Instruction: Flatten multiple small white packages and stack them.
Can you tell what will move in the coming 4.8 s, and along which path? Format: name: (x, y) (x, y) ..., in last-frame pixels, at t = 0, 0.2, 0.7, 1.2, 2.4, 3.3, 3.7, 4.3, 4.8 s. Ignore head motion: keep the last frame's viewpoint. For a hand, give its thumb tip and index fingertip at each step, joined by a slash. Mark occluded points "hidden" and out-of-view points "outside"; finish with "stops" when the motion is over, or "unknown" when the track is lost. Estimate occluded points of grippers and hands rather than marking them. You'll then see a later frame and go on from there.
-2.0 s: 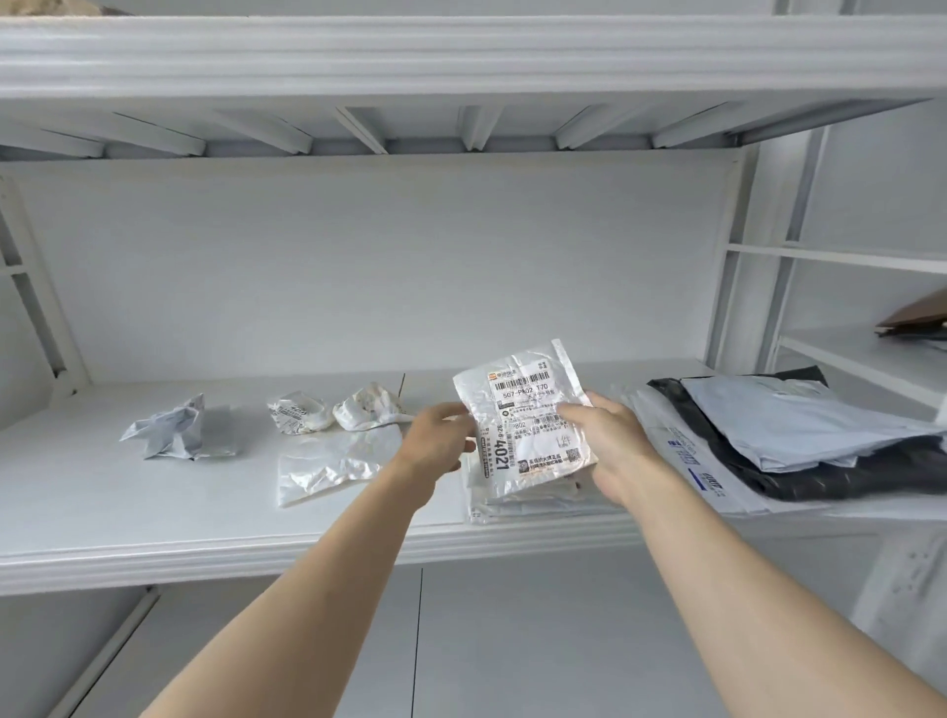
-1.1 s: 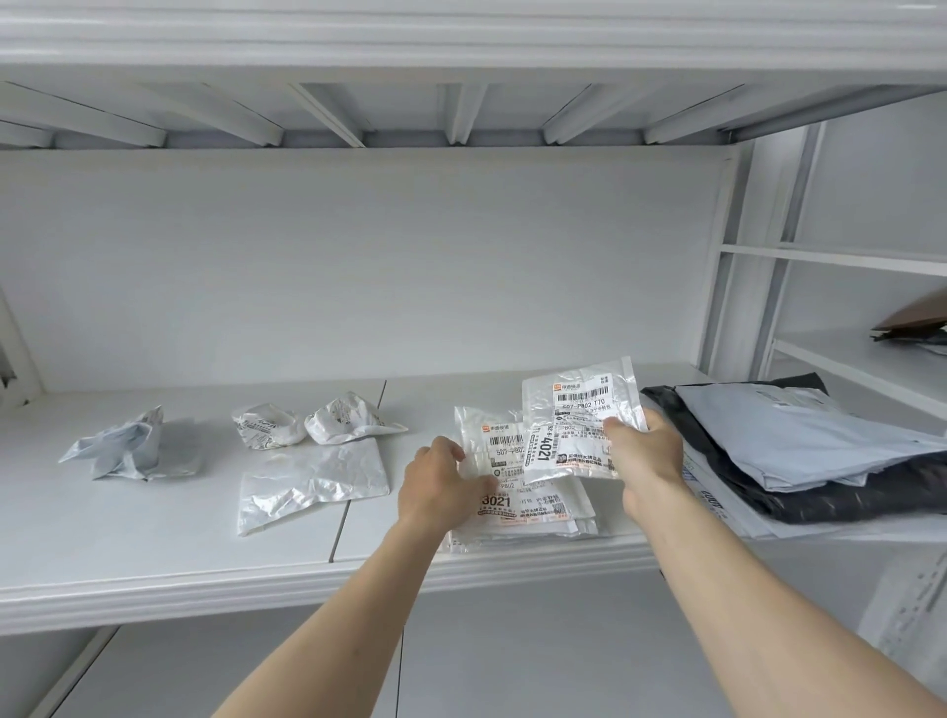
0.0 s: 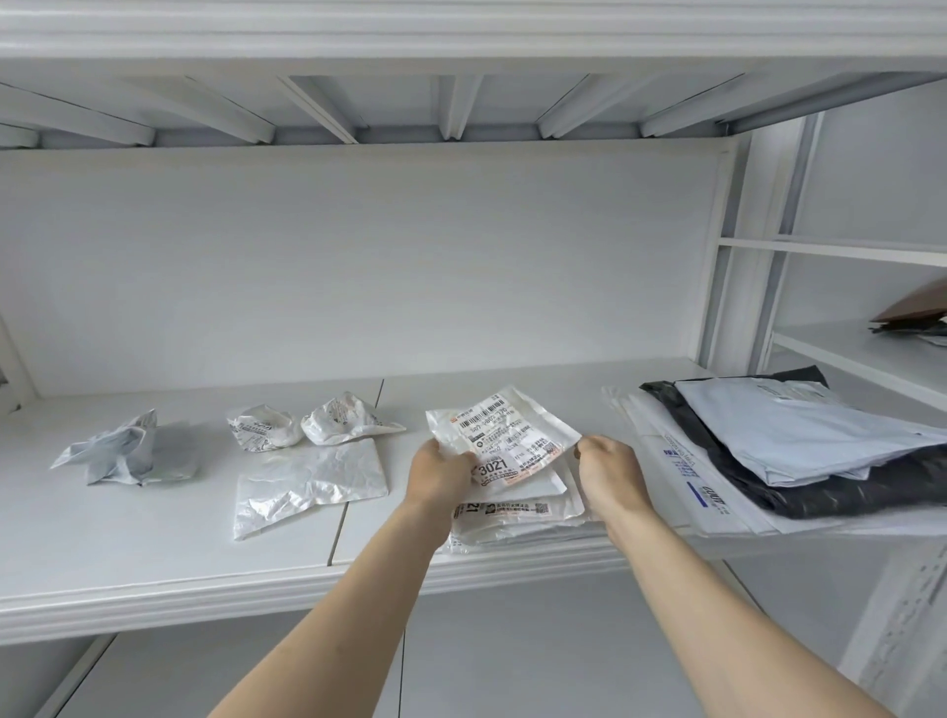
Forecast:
white package labeled 4021: (530, 487) (534, 510) hidden hidden hidden hidden hidden hidden hidden
white package labeled 3021: (503, 440) (515, 444) (509, 474) (479, 476) stops
white package labeled 3010: (300, 491) (300, 491) (300, 491) (300, 491) (329, 534) (340, 538) (345, 535) (340, 541) (349, 499)
left hand: (469, 462)/(465, 448) (469, 474)/(474, 464) (482, 472)/(469, 454) (406, 461)/(395, 418) (301, 498)/(303, 496) (322, 524)/(340, 485) (331, 512)/(351, 467) (331, 510)/(344, 479) (348, 486)/(324, 434)
right hand: (589, 449)/(575, 467) (597, 423)/(573, 428) (550, 461)/(562, 493) (510, 425)/(497, 415) (338, 514)/(344, 483) (329, 514)/(346, 480) (342, 500)/(358, 465) (341, 495)/(358, 467) (453, 434)/(459, 419)

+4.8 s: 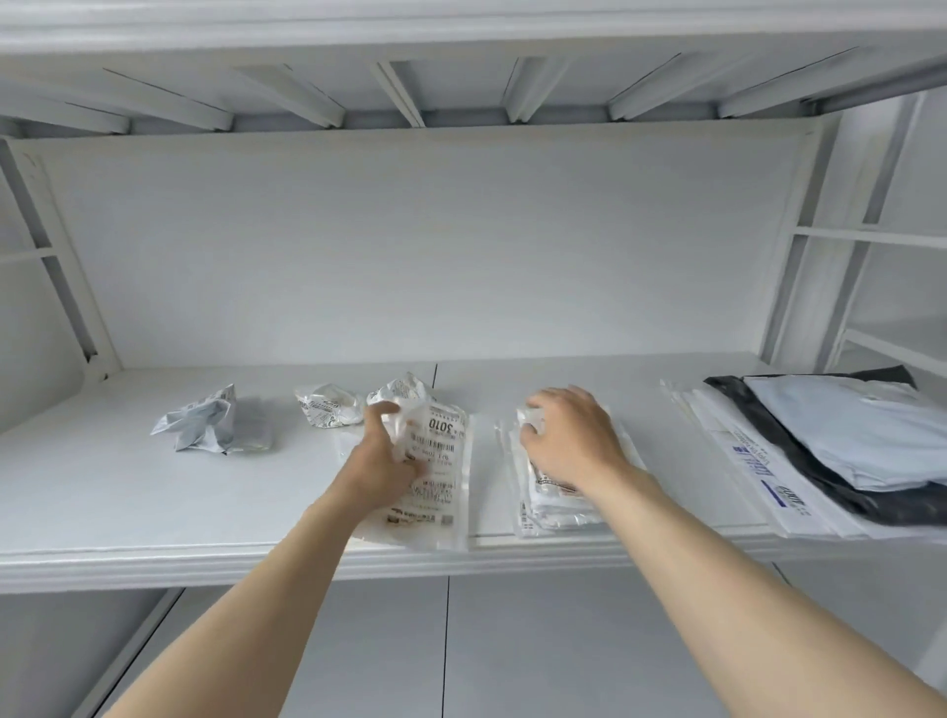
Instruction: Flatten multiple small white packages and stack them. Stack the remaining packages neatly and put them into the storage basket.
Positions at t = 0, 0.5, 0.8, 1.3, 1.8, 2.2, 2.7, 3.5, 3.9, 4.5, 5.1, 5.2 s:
white package labeled 3021: (559, 477) (584, 443) (573, 431) (626, 416) (579, 445) (610, 413) (633, 389) (587, 454) (580, 449) (603, 453) stops
white package labeled 3010: (423, 477) (472, 450) (473, 446) (487, 428) (453, 433) (476, 438) (580, 460) hidden hidden hidden hidden hidden
light gray poly mailer: (207, 422) (207, 422) (207, 422) (207, 422) (207, 422) (207, 422) (207, 422) (207, 422) (207, 422) (207, 422) (230, 417) (232, 419)
left hand: (422, 464)/(399, 413) (460, 429)/(463, 399) (460, 425)/(462, 396) (469, 408)/(473, 384) (430, 416)/(433, 392) (450, 419)/(453, 396) (556, 443)/(516, 392) (559, 444)/(556, 464) (541, 438)/(513, 418) (307, 448)/(316, 424) (184, 431)/(194, 405) (184, 423)/(197, 411)
right hand: (529, 419)/(532, 405) (523, 498)/(560, 430) (588, 448)/(562, 422) (637, 424)/(619, 427) (548, 473)/(563, 436) (627, 428)/(627, 442) (647, 408)/(628, 404) (599, 454)/(617, 430) (604, 445)/(619, 428) (358, 478)/(367, 454) (269, 523)/(323, 500) (274, 519)/(328, 497)

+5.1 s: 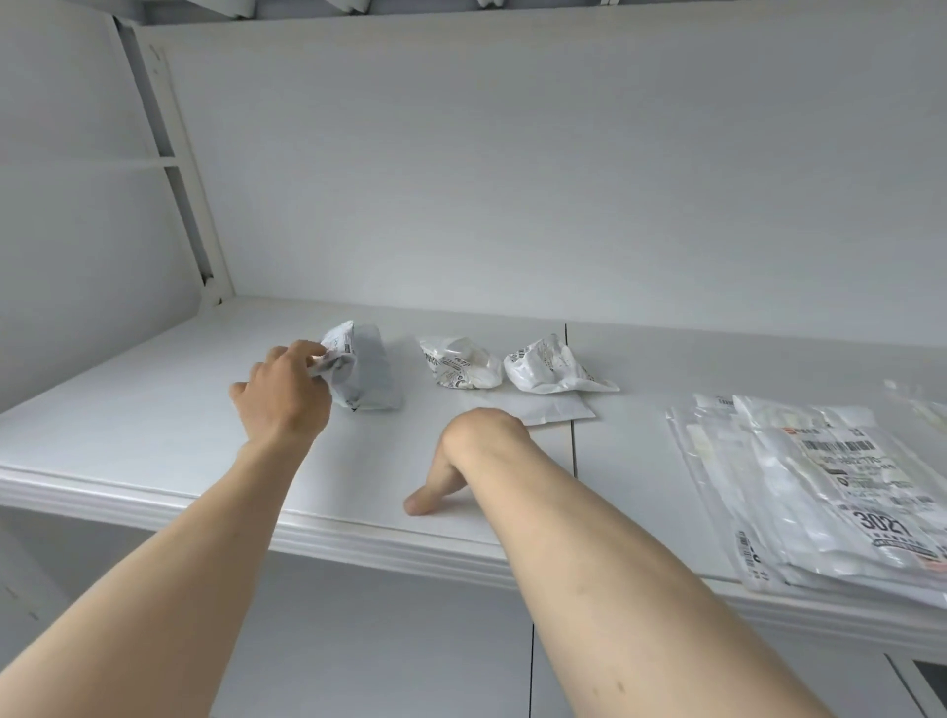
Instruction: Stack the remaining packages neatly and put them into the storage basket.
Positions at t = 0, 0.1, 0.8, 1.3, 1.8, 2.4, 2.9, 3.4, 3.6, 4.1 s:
light gray poly mailer: (355, 366) (359, 369) (461, 410) (598, 399) (542, 463) (530, 480) stops
left hand: (308, 376)/(317, 347) (309, 368)/(322, 355) (382, 341)/(374, 382) (496, 356)/(484, 385) (439, 430)/(411, 401) (531, 444)/(523, 402) (531, 447)/(522, 407) (529, 447)/(522, 413) (528, 446)/(523, 415) (520, 446)/(522, 415)
right hand: (407, 506)/(464, 484) (412, 502)/(467, 480) (515, 417)/(531, 366) (731, 356)/(725, 392) (654, 406)/(667, 385) (548, 450)/(544, 411) (549, 457)/(543, 419) (546, 457)/(542, 422) stops

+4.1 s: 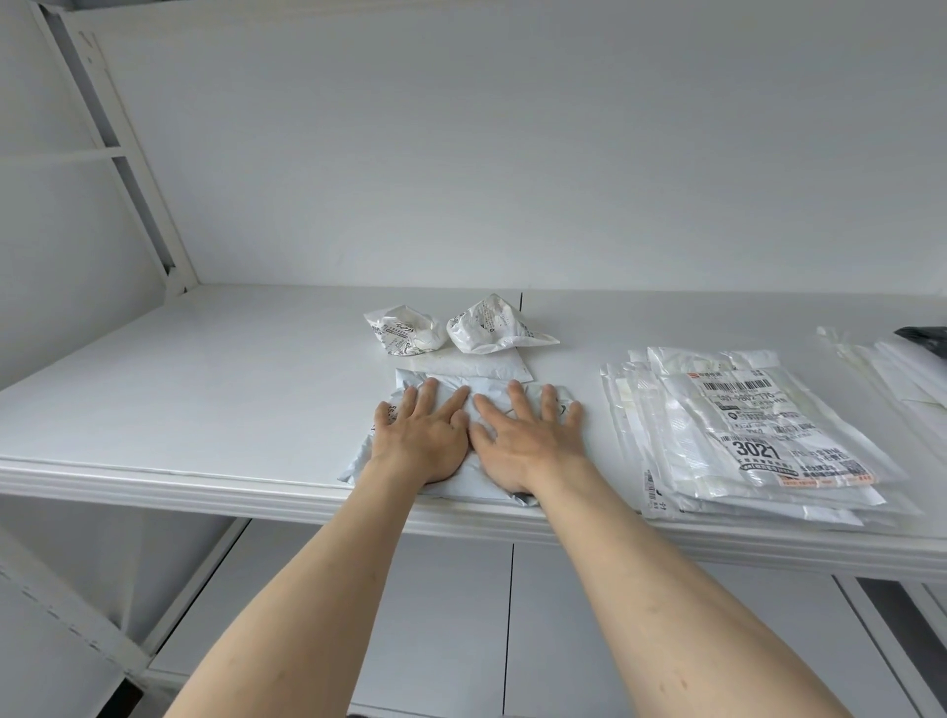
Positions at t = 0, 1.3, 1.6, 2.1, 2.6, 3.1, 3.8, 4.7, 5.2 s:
light gray poly mailer: (466, 441) (630, 207) (847, 50) outside outside outside outside outside outside
left hand: (458, 408)/(463, 380) (468, 179)/(497, 215) (584, 110)/(609, 145) outside outside outside outside (553, 313)/(553, 282) (444, 384)/(446, 363)
right hand: (475, 420)/(477, 391) (662, 225)/(782, 125) (855, 170)/(888, 166) outside outside outside outside (696, 316)/(678, 284) (507, 378)/(474, 368)

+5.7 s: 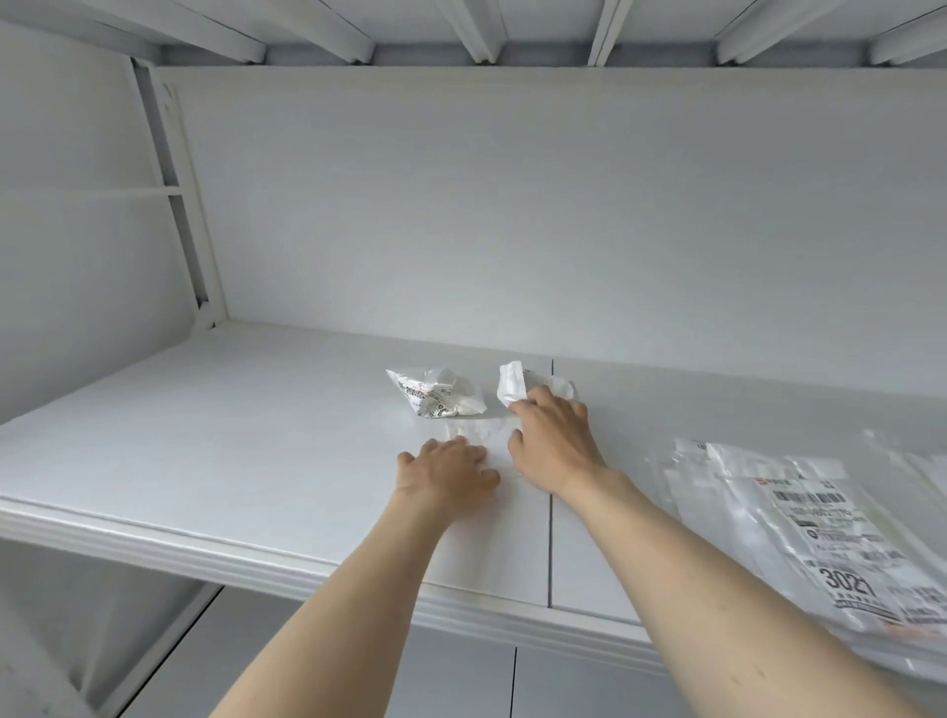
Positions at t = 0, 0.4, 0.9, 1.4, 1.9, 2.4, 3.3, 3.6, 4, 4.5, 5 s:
white package labeled 3021: (832, 540) (832, 540) (832, 540) (832, 540) (832, 540) (832, 540) (832, 540) (832, 540) (797, 528) (798, 513) (845, 523)
white package with yellow logo: (531, 385) (543, 393) (602, 371) (596, 403) (553, 412) (546, 523) (529, 528) (543, 528) (569, 547) (545, 481) (557, 456)
left hand: (486, 465)/(481, 466) (516, 398)/(528, 401) (618, 400)/(598, 414) (545, 399)/(528, 403) (541, 439)/(525, 414) (521, 462)/(519, 433) (541, 518)/(538, 469) (548, 504)/(538, 483) (587, 538)/(523, 517) (550, 463)/(530, 470) (549, 442)/(529, 427)
right hand: (518, 426)/(510, 407) (586, 380)/(584, 367) (676, 392)/(679, 389) (715, 455)/(742, 470) (694, 494)/(620, 454) (623, 497)/(584, 471) (549, 507)/(546, 474) (640, 474)/(619, 447) (746, 529)/(797, 479) (807, 525)/(811, 490) (708, 550)/(797, 467)

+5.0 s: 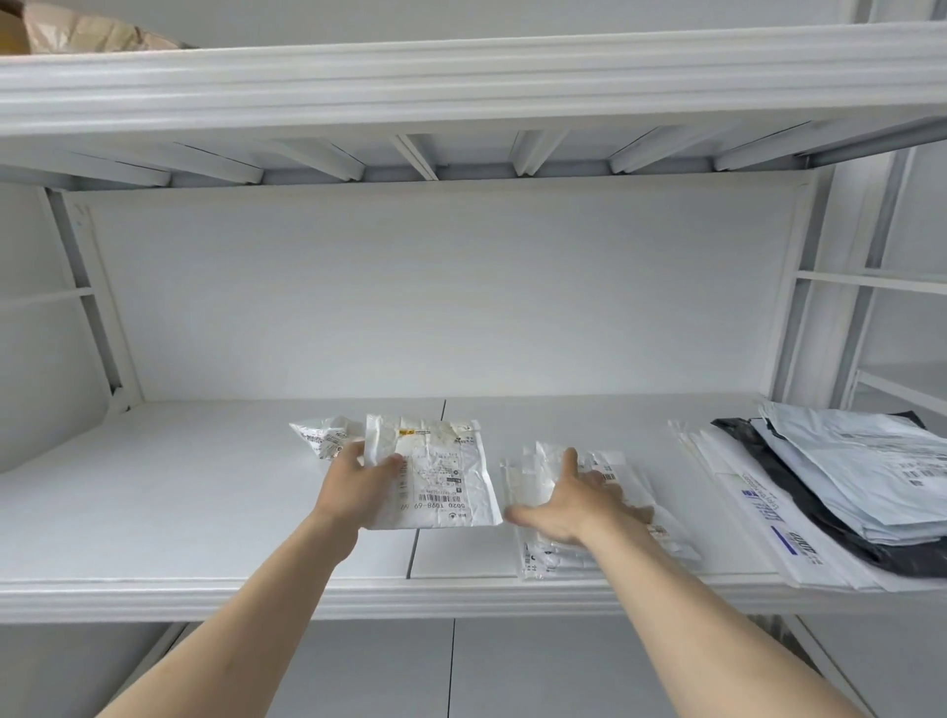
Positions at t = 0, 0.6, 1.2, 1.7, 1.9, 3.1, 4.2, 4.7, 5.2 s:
white package labeled 3021: (592, 477) hidden hidden hidden hidden (588, 477) (564, 478) stops
white package with yellow logo: (432, 474) (430, 489) (508, 478) (584, 497) (591, 498) hidden hidden hidden hidden
bunch of flat white packages: (589, 515) (579, 497) (613, 480) (632, 413) (627, 418) (593, 505) (578, 510) stops
left hand: (396, 454)/(386, 447) (395, 474)/(388, 468) (470, 462)/(466, 446) (551, 471)/(510, 452) (548, 459)/(516, 443) (547, 470)/(553, 488) (516, 461)/(505, 459) (397, 514)/(386, 501) (366, 463)/(379, 476)
right hand: (510, 512)/(575, 448) (589, 478)/(589, 455) (635, 470)/(632, 423) (649, 419)/(647, 363) (648, 428)/(645, 364) (598, 461)/(629, 471) (576, 571)/(569, 440) (415, 510)/(427, 451) (425, 444)/(412, 411)

